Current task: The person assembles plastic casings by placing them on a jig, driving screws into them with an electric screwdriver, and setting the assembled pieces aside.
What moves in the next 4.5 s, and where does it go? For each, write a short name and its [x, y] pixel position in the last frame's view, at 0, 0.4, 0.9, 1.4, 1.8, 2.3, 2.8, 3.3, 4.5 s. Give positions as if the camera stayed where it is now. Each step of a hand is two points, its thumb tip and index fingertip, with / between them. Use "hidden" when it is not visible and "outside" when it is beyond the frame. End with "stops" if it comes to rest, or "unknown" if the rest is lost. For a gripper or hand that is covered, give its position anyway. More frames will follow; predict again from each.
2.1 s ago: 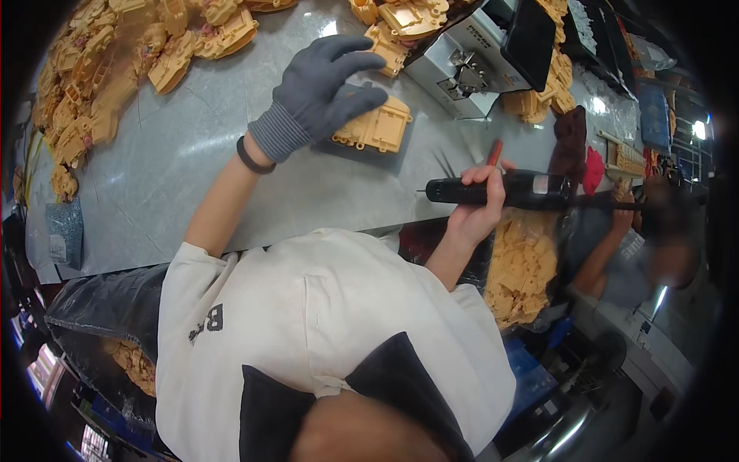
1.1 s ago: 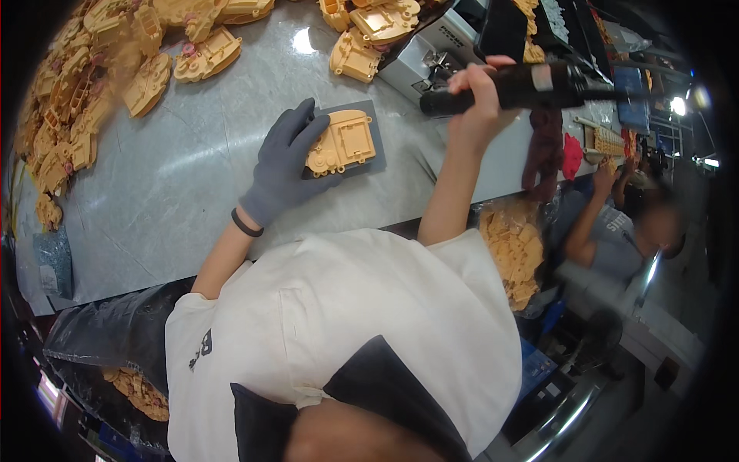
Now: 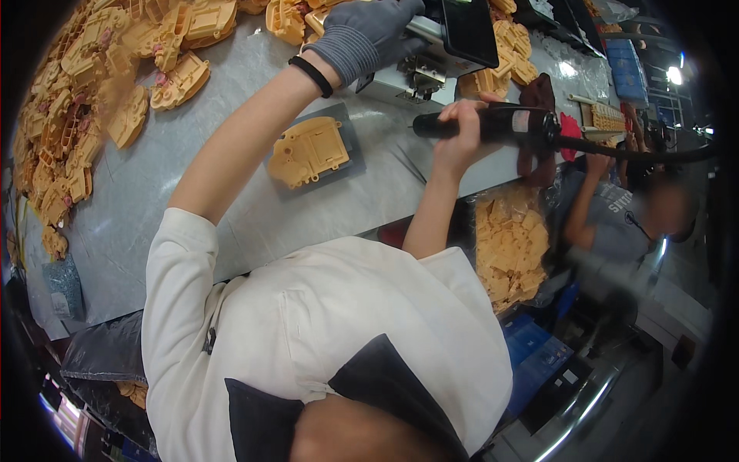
black electric screwdriver: [491, 124] [486, 136] [447, 176] [441, 187] [420, 196] [399, 164] [388, 113] [351, 90] [342, 73]
metal screw feeder box: [436, 55] [408, 50] stops
left hand: [420, 42]/[408, 15] [278, 153]/[265, 107] [309, 188]/[316, 164] [308, 191]/[304, 180] [306, 192]/[299, 185] [298, 183]/[293, 173] [319, 176]/[290, 122] [320, 180]/[288, 124] [321, 177]/[295, 121]
right hand: [466, 104]/[484, 96] [465, 117]/[488, 104] [461, 183]/[472, 118] [464, 198]/[469, 129] [436, 207]/[439, 139] [398, 169]/[406, 103] [360, 104]/[376, 49] [307, 97]/[317, 47] [284, 94]/[300, 51]

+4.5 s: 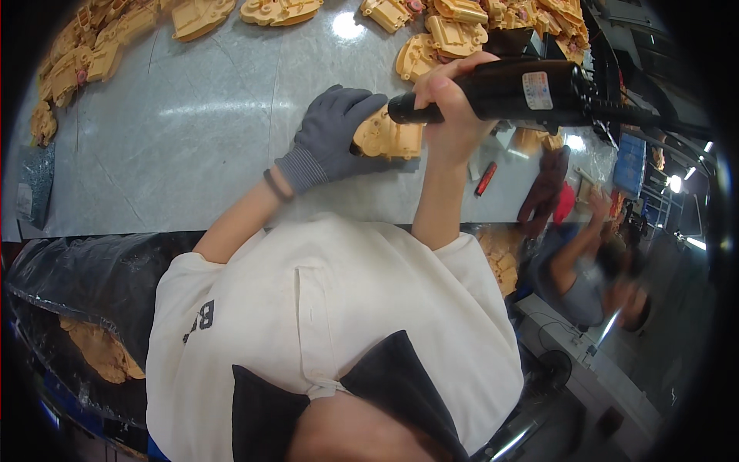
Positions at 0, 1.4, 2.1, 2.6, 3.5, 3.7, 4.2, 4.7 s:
black electric screwdriver: [491, 95] [492, 176] [475, 177] [581, 176] [568, 140] [542, 170] [571, 138] [546, 193]
right hand: [432, 79]/[462, 55] [439, 160]/[477, 128] [403, 162]/[446, 138] [574, 152]/[599, 152] [551, 114]/[569, 116] [527, 150]/[547, 140] [554, 111]/[572, 112] [539, 172]/[559, 157]

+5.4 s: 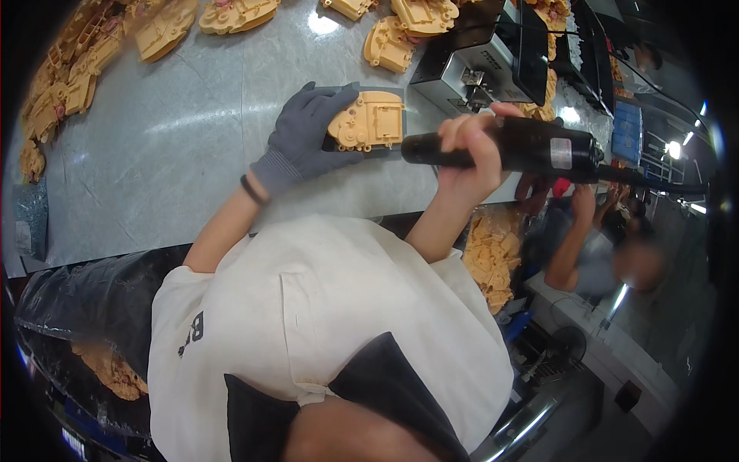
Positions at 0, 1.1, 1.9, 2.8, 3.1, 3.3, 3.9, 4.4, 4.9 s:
black electric screwdriver: [505, 148] [506, 144] [490, 153] [541, 190] [524, 178] [531, 184] [510, 187] [568, 176] [555, 111]
yellow plastic casing: hidden [366, 120] [366, 122] [40, 337] hidden hidden hidden hidden hidden
yellow plastic casing: [238, 14] [238, 14] [238, 14] [238, 14] [238, 14] [248, 15] [373, 99] [369, 116] [366, 112]
right hand: [476, 130]/[497, 102] [468, 124]/[495, 100] [431, 133]/[466, 112] [558, 186]/[570, 168] [533, 169]/[544, 147] [564, 215]/[560, 153] [543, 205]/[532, 163] [595, 216]/[586, 150] [552, 87]/[553, 86]

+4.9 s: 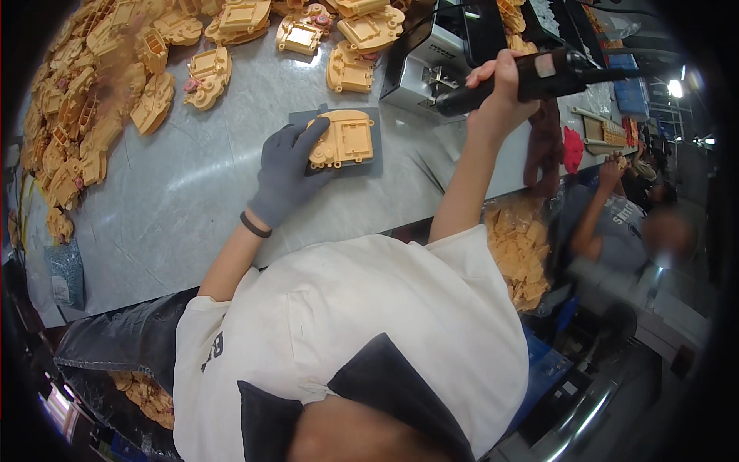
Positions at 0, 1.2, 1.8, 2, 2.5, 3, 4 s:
black electric screwdriver: [516, 83] [522, 85] [542, 130] [521, 76] [525, 115] [458, 123] [537, 146]
yellow plastic casing: [341, 139] [347, 141] [346, 139] [347, 139] [345, 140] [320, 151] [309, 167]
left hand: [329, 171]/[328, 122] [342, 172]/[329, 124] [339, 172]/[327, 125] [338, 171]/[327, 124] [339, 172]/[327, 125] [306, 181]/[296, 136] [288, 192]/[278, 148]
right hand: [503, 58]/[507, 57] [501, 59]/[522, 50] [522, 101]/[549, 89] [501, 58]/[523, 52] [502, 89]/[520, 79] [434, 107]/[451, 95] [545, 139]/[563, 119]

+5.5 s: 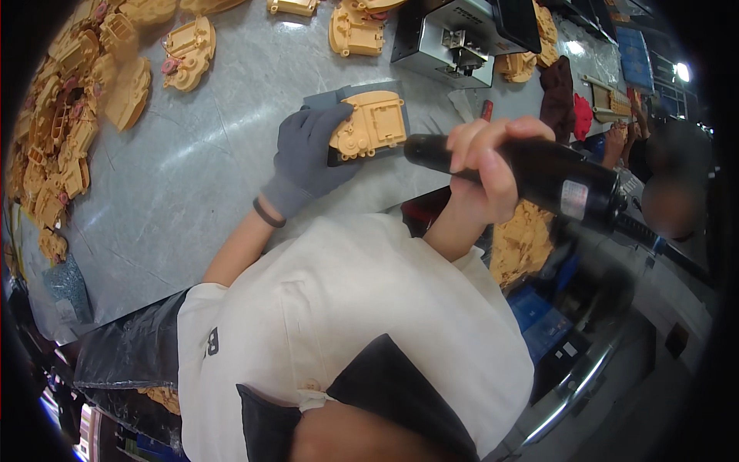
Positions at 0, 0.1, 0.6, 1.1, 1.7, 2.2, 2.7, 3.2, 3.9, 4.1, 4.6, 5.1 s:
black electric screwdriver: [516, 173] [515, 171] [509, 167] [497, 155] [573, 94] [521, 172] [465, 178] [447, 186] [548, 78] [516, 139] [488, 108] [477, 91]
left hand: [354, 159]/[349, 111] [354, 160]/[349, 110] [354, 159]/[349, 109] [355, 158]/[350, 110] [353, 159]/[350, 109] [352, 157]/[349, 105] [356, 159]/[351, 104] [354, 158]/[351, 103] [355, 158]/[351, 106] [355, 157]/[350, 102] [357, 159]/[345, 97] [356, 159]/[343, 97]
right hand: [483, 152]/[518, 119] [485, 152]/[518, 120] [471, 148]/[508, 119] [449, 142]/[489, 110] [568, 71]/[594, 60] [500, 156]/[536, 113] [405, 179]/[432, 132] [371, 181]/[396, 147] [526, 55]/[544, 42] [494, 122]/[517, 77] [456, 89]/[479, 47] [455, 77]/[466, 40]

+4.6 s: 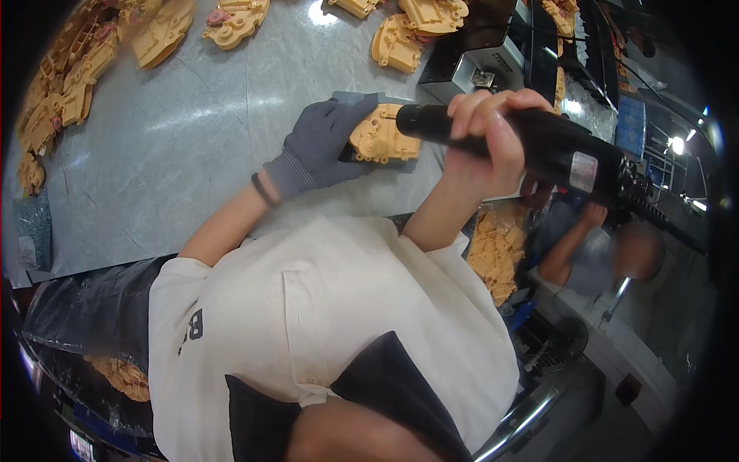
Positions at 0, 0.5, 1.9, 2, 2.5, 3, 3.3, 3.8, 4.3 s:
black electric screwdriver: [514, 141] [504, 127] [507, 124] [508, 124] [507, 121] [507, 119] [509, 124] [516, 128] [509, 119]
left hand: [363, 163]/[371, 102] [362, 164]/[369, 102] [363, 163]/[369, 102] [366, 163]/[370, 100] [389, 129]/[379, 97] [380, 122]/[377, 103] [383, 116]/[377, 106] [382, 114]/[380, 103] [383, 126]/[384, 94]
right hand: [494, 120]/[518, 92] [489, 110]/[506, 83] [505, 112]/[514, 88] [504, 112]/[515, 88] [501, 107]/[511, 84] [498, 106]/[510, 79] [504, 113]/[517, 85] [511, 111]/[529, 83] [498, 103]/[513, 76]

